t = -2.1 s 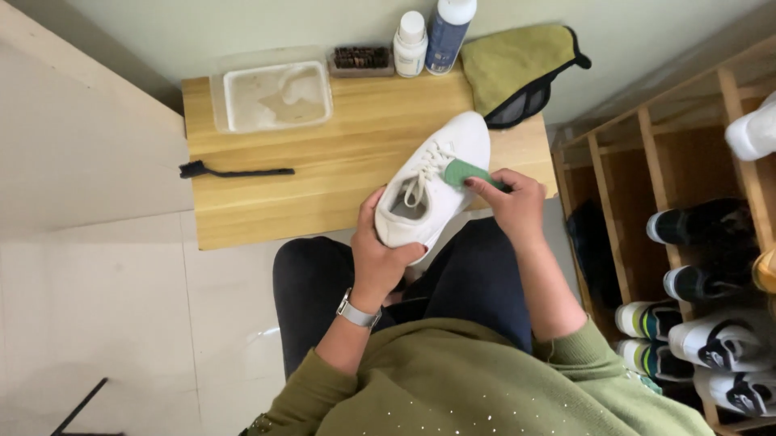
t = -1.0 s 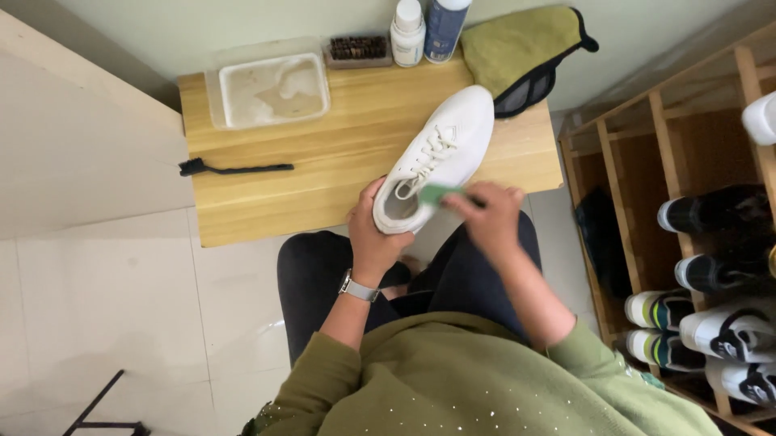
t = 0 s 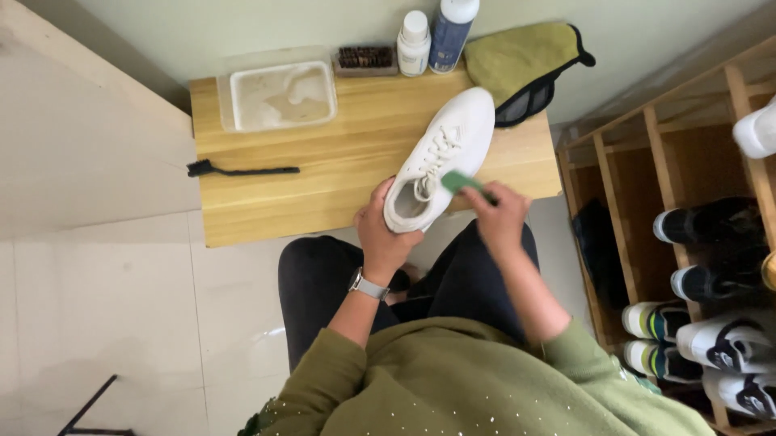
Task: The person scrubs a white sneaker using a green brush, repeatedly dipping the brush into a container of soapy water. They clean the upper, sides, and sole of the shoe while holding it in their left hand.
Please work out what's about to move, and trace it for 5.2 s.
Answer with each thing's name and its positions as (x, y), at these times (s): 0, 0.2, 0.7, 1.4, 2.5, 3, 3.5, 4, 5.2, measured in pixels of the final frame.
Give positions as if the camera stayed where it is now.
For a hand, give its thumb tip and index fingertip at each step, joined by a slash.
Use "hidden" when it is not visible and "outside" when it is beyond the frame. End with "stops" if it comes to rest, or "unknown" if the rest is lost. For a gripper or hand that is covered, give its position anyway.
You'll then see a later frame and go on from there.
white sneaker: (441, 157) (441, 157) (437, 157) (427, 151) (403, 168) (399, 187) (429, 196) (419, 200) (428, 196)
green scrub brush: (469, 187) (465, 190) (456, 196) (459, 184) (464, 180) (458, 201) (489, 225) (521, 205) (493, 228)
left hand: (420, 232)/(395, 179) (425, 230)/(397, 177) (415, 227)/(384, 172) (407, 221)/(376, 173) (396, 205)/(352, 159) (443, 230)/(357, 180) (452, 245)/(404, 213) (452, 237)/(412, 223) (456, 237)/(403, 221)
right hand: (461, 191)/(474, 198) (460, 194)/(475, 198) (450, 199)/(466, 198) (445, 199)/(464, 197) (457, 184)/(468, 189) (458, 205)/(457, 218) (477, 236)/(502, 227) (505, 208)/(538, 206) (479, 235)/(509, 223)

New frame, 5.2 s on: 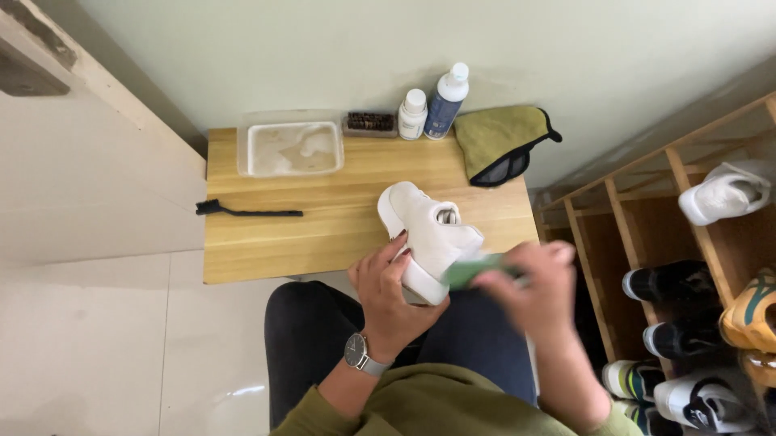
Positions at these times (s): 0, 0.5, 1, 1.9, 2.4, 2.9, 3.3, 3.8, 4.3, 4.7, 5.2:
white sneaker: (428, 239) (435, 242) (440, 242) (436, 232) (427, 229) (432, 230) (431, 228) (435, 224) (430, 227) (432, 229) (422, 228)
green scrub brush: (484, 271) (540, 235) (543, 233) (502, 276) (523, 259) (545, 234) (502, 262) (506, 262) (499, 265) (540, 233) (514, 255)
left hand: (452, 277)/(407, 259) (455, 281)/(422, 263) (454, 279)/(440, 268) (444, 270)/(458, 258) (439, 264)/(453, 252) (443, 267)/(454, 255) (442, 262)/(448, 248) (441, 258)/(458, 244) (438, 261)/(444, 246) (438, 264)/(444, 248) (427, 266)/(432, 252)
right hand: (471, 277)/(498, 268) (523, 245)/(548, 242) (525, 238)/(556, 245) (482, 290)/(503, 269) (504, 260)/(526, 252) (532, 237)/(551, 237) (485, 263)/(518, 255) (491, 265)/(522, 254) (481, 268)/(516, 262) (523, 235)/(544, 241) (498, 259)/(516, 255)

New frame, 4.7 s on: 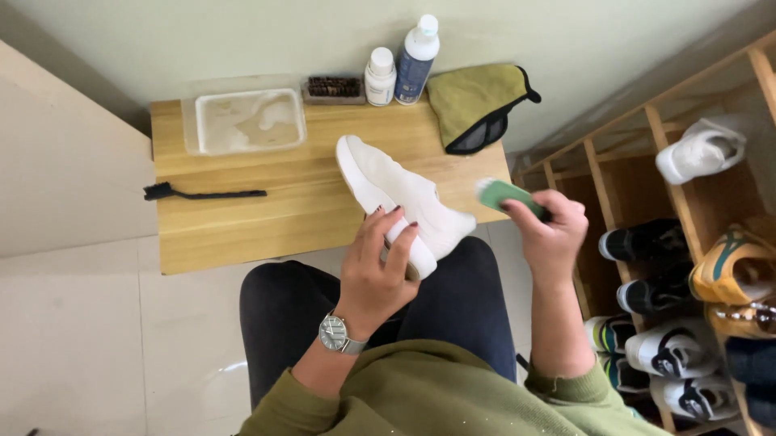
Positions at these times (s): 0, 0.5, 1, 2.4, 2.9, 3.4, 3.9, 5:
green scrub brush: (518, 201) (491, 226) (510, 207) (477, 256) (492, 254) (539, 220) (483, 263) (510, 216)
left hand: (411, 241)/(416, 225) (399, 244)/(403, 228) (395, 238)/(399, 231) (408, 240)/(411, 231) (417, 244)/(426, 233) (410, 239)/(413, 235) (412, 242)/(421, 228) (422, 242)/(427, 232)
right hand: (500, 204)/(522, 210) (474, 231)/(493, 226) (498, 212)/(526, 209) (459, 262)/(490, 250) (476, 258)/(502, 249) (530, 218)/(552, 217) (479, 271)/(501, 265) (500, 221)/(520, 226)

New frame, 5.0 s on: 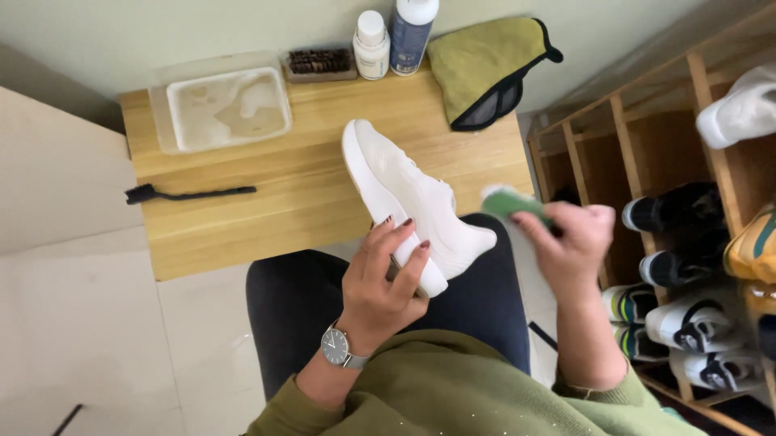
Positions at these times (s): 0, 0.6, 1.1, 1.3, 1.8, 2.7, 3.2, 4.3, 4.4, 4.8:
white sneaker: (412, 206) (413, 209) (409, 207) (412, 208) (410, 204) (421, 201) (422, 201) (436, 271) (430, 277) (394, 275)
green scrub brush: (524, 210) (513, 256) (524, 232) (529, 213) (514, 222) (471, 255) (460, 258) (582, 265) (604, 264) (580, 261)
left hand: (422, 251)/(427, 243) (421, 255)/(424, 247) (418, 254)/(422, 247) (420, 253)/(422, 248) (420, 250)/(424, 242) (443, 247)/(432, 238) (457, 261)/(423, 242) (453, 339)/(417, 308) (438, 357)/(421, 327) (418, 336)/(385, 315)
right hand: (512, 216)/(535, 221) (500, 264)/(527, 262) (518, 239)/(535, 242) (517, 220)/(537, 225) (506, 232)/(528, 230) (461, 265)/(486, 268) (451, 266)/(477, 267) (596, 266)/(572, 278) (585, 251)/(574, 280) (577, 288)/(549, 290)

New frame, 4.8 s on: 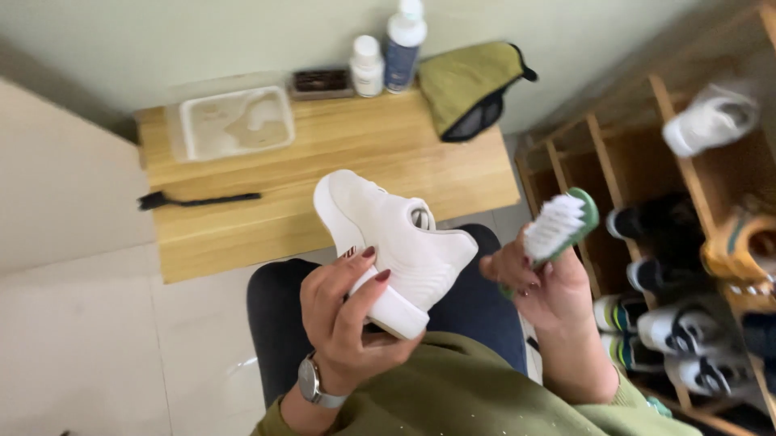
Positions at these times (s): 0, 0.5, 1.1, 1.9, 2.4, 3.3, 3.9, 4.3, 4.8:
white sneaker: (390, 249) (336, 265) (301, 263) (308, 259) (316, 257) (361, 252) (353, 259) (364, 263) (370, 266)
green scrub brush: (554, 236) (326, 123) (279, 132) (285, 123) (297, 132) (493, 247) (432, 288) (427, 287) (422, 217)
left hand: (413, 306)/(383, 282) (360, 312)/(329, 287) (325, 304)/(297, 282) (332, 301)/(301, 279) (347, 296)/(313, 275) (359, 301)/(374, 287) (362, 308)/(380, 291) (363, 309)/(379, 294) (356, 311)/(368, 292)
right hand: (552, 257)/(530, 267) (332, 136)/(344, 119) (287, 134)/(299, 132) (295, 119)/(301, 128) (309, 129)/(313, 133) (489, 260)/(480, 241) (435, 295)/(439, 267) (434, 299)/(433, 273) (426, 222)/(424, 206)

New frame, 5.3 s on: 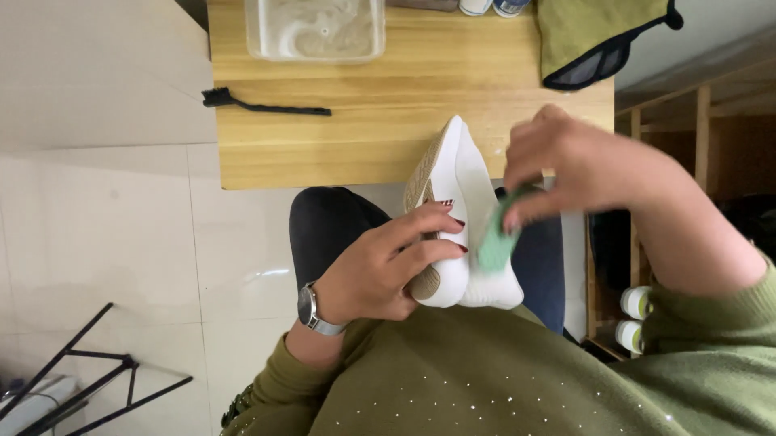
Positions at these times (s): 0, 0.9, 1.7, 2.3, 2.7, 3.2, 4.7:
white sneaker: (461, 218) (454, 231) (447, 235) (446, 235) (443, 235) (442, 232) (445, 224)
green scrub brush: (503, 226) (492, 217) (474, 181) (481, 196) (483, 180) (488, 195) (485, 194)
left hand: (422, 263)/(455, 251) (418, 278)/(454, 268) (417, 281)/(434, 264) (422, 280)/(439, 263) (417, 279)/(434, 261) (413, 272)/(435, 257) (405, 260)/(435, 235)
right hand: (515, 239)/(515, 209) (493, 231)/(482, 214) (476, 195)/(475, 173) (483, 213)/(474, 188) (486, 189)/(483, 170) (486, 213)/(480, 191) (488, 210)/(488, 195)

